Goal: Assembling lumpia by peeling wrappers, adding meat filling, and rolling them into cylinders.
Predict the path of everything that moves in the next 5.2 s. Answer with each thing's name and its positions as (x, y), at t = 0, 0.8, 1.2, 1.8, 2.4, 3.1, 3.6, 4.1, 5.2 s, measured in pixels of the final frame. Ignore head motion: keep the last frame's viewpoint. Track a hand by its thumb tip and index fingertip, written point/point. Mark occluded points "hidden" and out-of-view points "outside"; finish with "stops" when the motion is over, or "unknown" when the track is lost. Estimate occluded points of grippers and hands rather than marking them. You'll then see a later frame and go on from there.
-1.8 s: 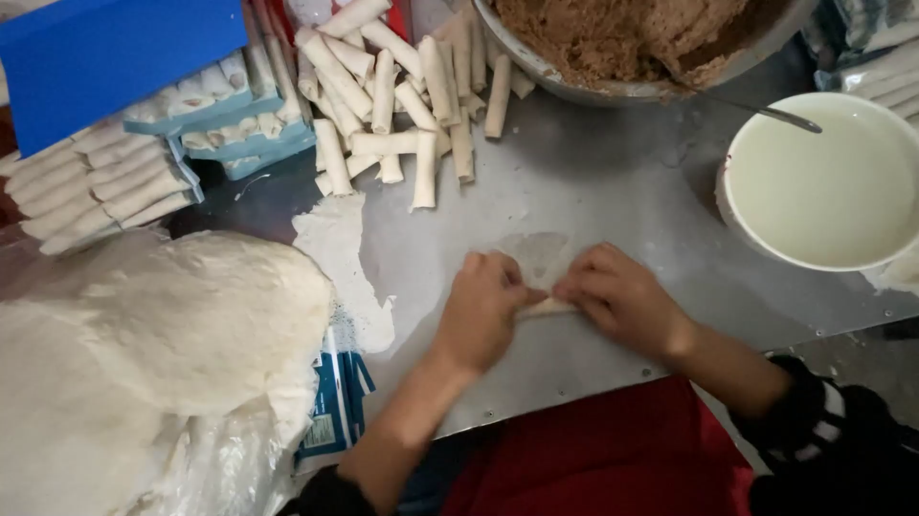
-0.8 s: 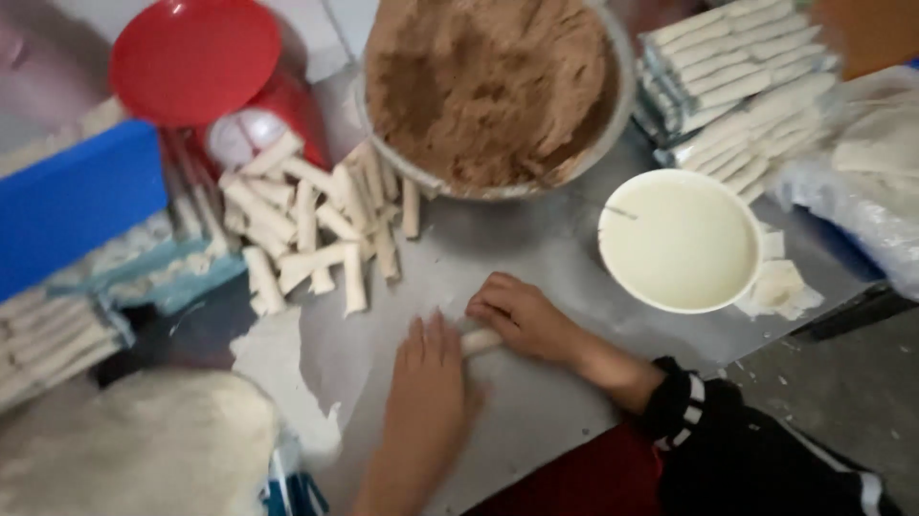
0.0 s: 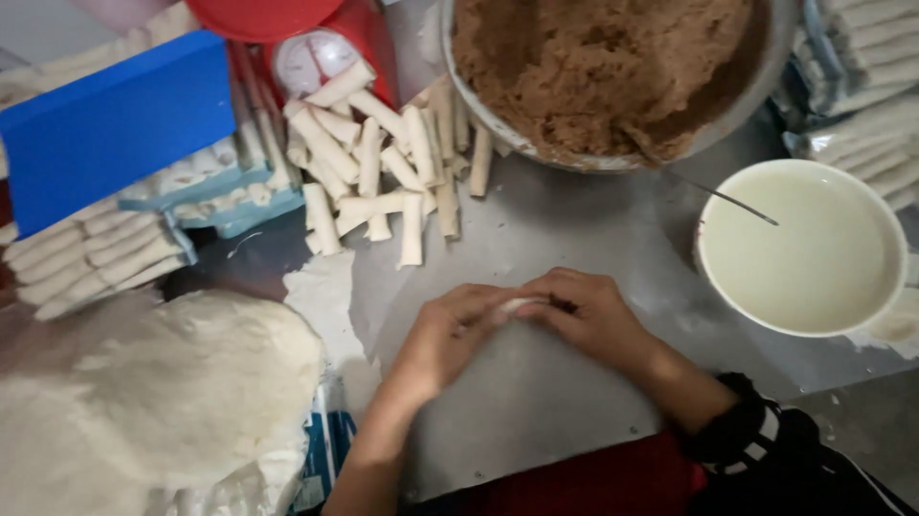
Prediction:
small stack of round wrappers: (208, 376) (208, 376) (206, 365) (470, 359) (441, 366) (443, 378) (406, 387) (216, 286) (286, 307)
torn lumpia wrapper: hidden hidden hidden hidden hidden hidden (518, 365) (424, 353) (435, 346)
left hand: (511, 307)/(523, 291) (416, 364)/(379, 314) (243, 447)/(265, 410) (419, 448)/(444, 440) (459, 414)/(473, 413) (451, 412)/(463, 411) (353, 410)/(369, 370) (280, 345)/(193, 283) (470, 384)/(478, 381)
right hand: (519, 306)/(511, 293) (537, 275)/(531, 275) (533, 291)/(526, 287) (562, 314)/(535, 324) (502, 374)/(502, 379) (490, 386)/(502, 351) (549, 334)/(553, 336) (477, 329)/(455, 353) (481, 397)/(490, 371)

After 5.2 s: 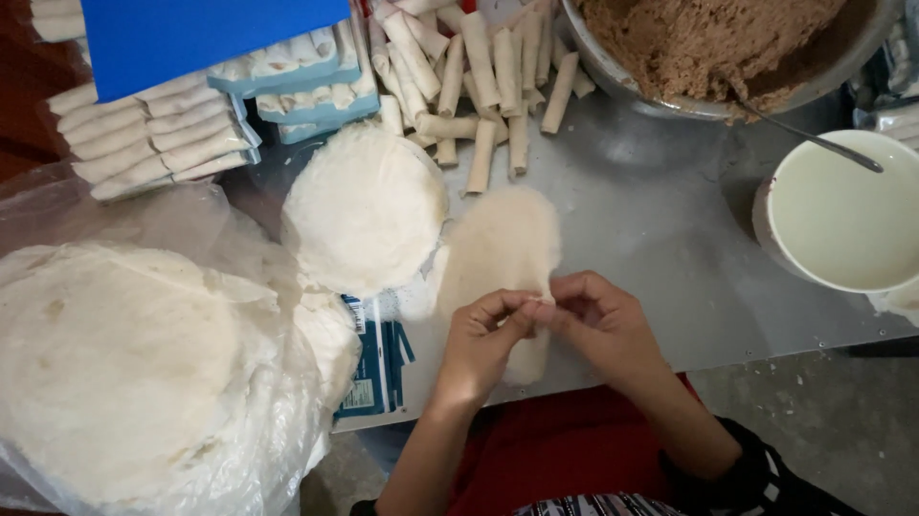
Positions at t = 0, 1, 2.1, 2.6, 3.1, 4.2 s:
torn lumpia wrapper: (503, 265) (534, 333) (575, 237) (563, 239) (544, 307) (539, 311)
metal spoon: (800, 132) (800, 132) (800, 132) (800, 132) (800, 132) (794, 72)
left hand: (538, 301)/(542, 300) (411, 292)/(413, 282) (577, 326)/(551, 327) (560, 313)/(563, 312) (546, 385)/(530, 384) (564, 370)/(531, 301)
right hand: (543, 315)/(549, 294) (584, 275)/(572, 276) (754, 237)/(805, 194) (630, 225)/(631, 174) (594, 197)/(598, 162) (849, 66)/(845, 63)

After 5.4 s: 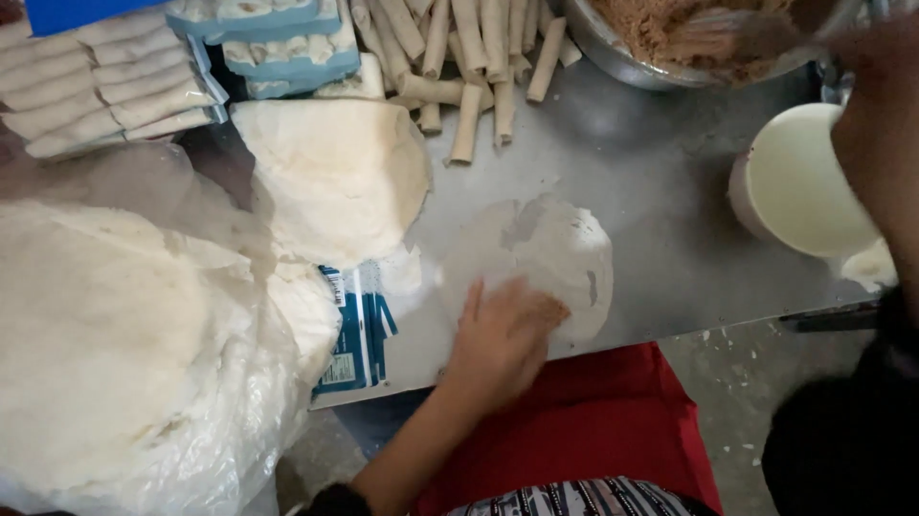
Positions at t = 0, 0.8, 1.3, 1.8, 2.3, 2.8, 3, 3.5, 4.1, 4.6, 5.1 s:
torn lumpia wrapper: (528, 275) (533, 267) (531, 261) (533, 262) (537, 259) (536, 240) (535, 239) (532, 213) (531, 232) hidden hidden
metal spoon: (761, 32) (800, 77) stops
left hand: (548, 330)/(544, 324) (525, 328)/(535, 319) (505, 321)/(509, 308) (526, 276)/(527, 276) (519, 252)/(532, 256) (511, 225)/(524, 230) (515, 251)/(523, 234) (509, 236)/(523, 209) (521, 216)/(527, 221) (404, 185)/(369, 141) (388, 143)/(350, 99)
right hand: (794, 198)/(764, 194) (573, 325)/(558, 318) (578, 321)/(567, 303) (552, 280)/(544, 277) (552, 254)/(552, 251) (551, 231)/(553, 234) (546, 253)/(545, 245) (542, 224)/(538, 214) (550, 236)/(544, 219) (569, 221)/(556, 221) (569, 218)/(555, 219)

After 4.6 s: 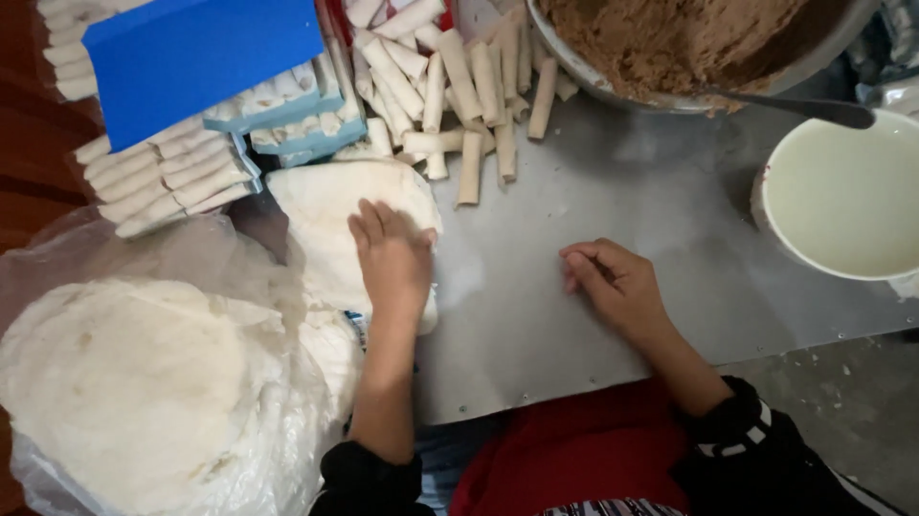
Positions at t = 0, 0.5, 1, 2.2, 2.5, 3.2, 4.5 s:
thin lumpia wrapper: (356, 229) (355, 226) (488, 228) (502, 269) (493, 280) (497, 279) (511, 313)
left hand: (416, 229)/(381, 194) (397, 194)/(360, 160) (398, 314)/(417, 287) (538, 315)/(536, 300) (519, 313)/(526, 311) (517, 314)/(519, 315) (500, 322)/(516, 293)
right hand: (572, 254)/(560, 255) (570, 253)/(558, 254) (579, 254)/(560, 258) (546, 309)/(540, 305) (541, 320)/(535, 321) (548, 314)/(539, 314) (537, 306)/(541, 272)

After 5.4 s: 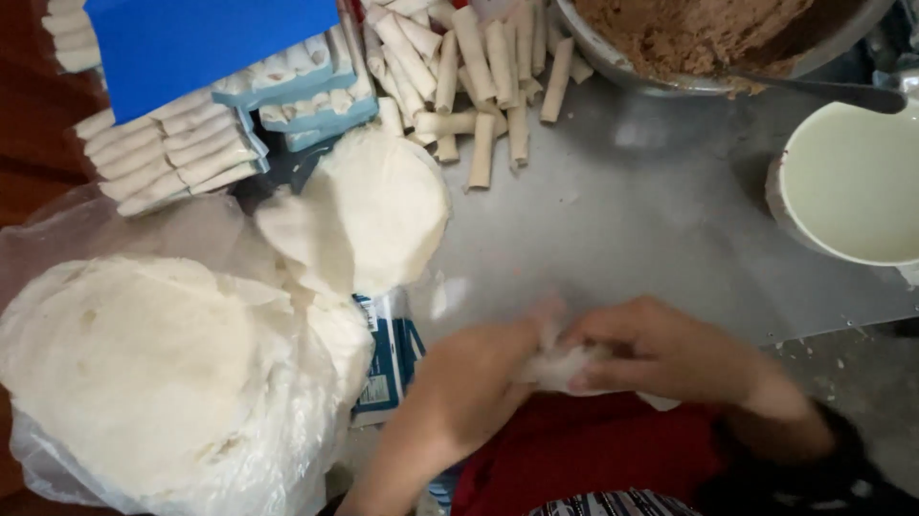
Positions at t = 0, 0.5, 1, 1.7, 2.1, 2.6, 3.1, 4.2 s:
thin lumpia wrapper: (563, 364) (571, 260) (562, 292) (565, 290) (564, 296) (561, 287) (561, 282) (565, 262)
metal spoon: (811, 87) (811, 87) (811, 87) (752, 56) (691, 165) (634, 266) hidden (819, 54)
left hand: (538, 379)/(533, 306) (524, 286)/(539, 278) (562, 359)/(539, 371) (574, 375)/(532, 307) (570, 367)/(523, 307) (586, 381)/(528, 299) (549, 338)/(559, 334) (526, 328)/(533, 312)
right hand: (580, 352)/(560, 341) (683, 327)/(682, 289) (580, 225)/(567, 192) (817, 83)/(771, 62) (887, 28)/(881, 57) (727, 247)/(690, 240) unknown

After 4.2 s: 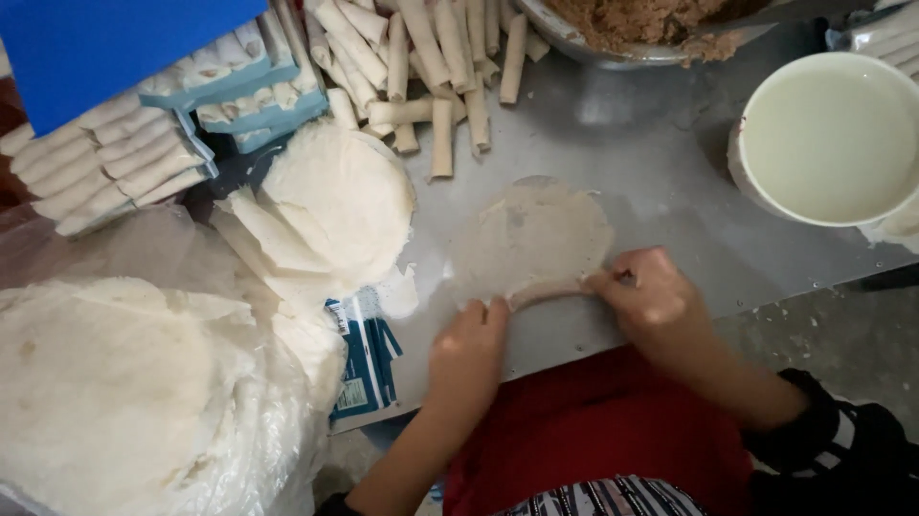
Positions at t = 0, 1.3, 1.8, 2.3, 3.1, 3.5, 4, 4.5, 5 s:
thin lumpia wrapper: (533, 247) (525, 233) (517, 219) (522, 192) (532, 203) (536, 212) (519, 237) (398, 63) (398, 63)
creased lumpia wrapper: (270, 244) (270, 244) (270, 244) (270, 244) (270, 244) (270, 244) (270, 244) (270, 244) (293, 204)
left hand: (498, 316)/(504, 299) (514, 253)/(523, 239) (498, 217)/(510, 219) (508, 212)/(514, 186) (492, 224)/(511, 202) (503, 235)/(511, 217) (498, 226)/(515, 238) (389, 231)/(352, 208) (354, 245)/(346, 215)
right hand: (604, 284)/(588, 281) (547, 251)/(545, 248) (541, 222)/(535, 225) (529, 192)/(521, 182) (526, 224)/(536, 209) (545, 223)/(538, 214) (533, 235)/(532, 224) (551, 210)/(545, 204) (561, 215)/(554, 203)

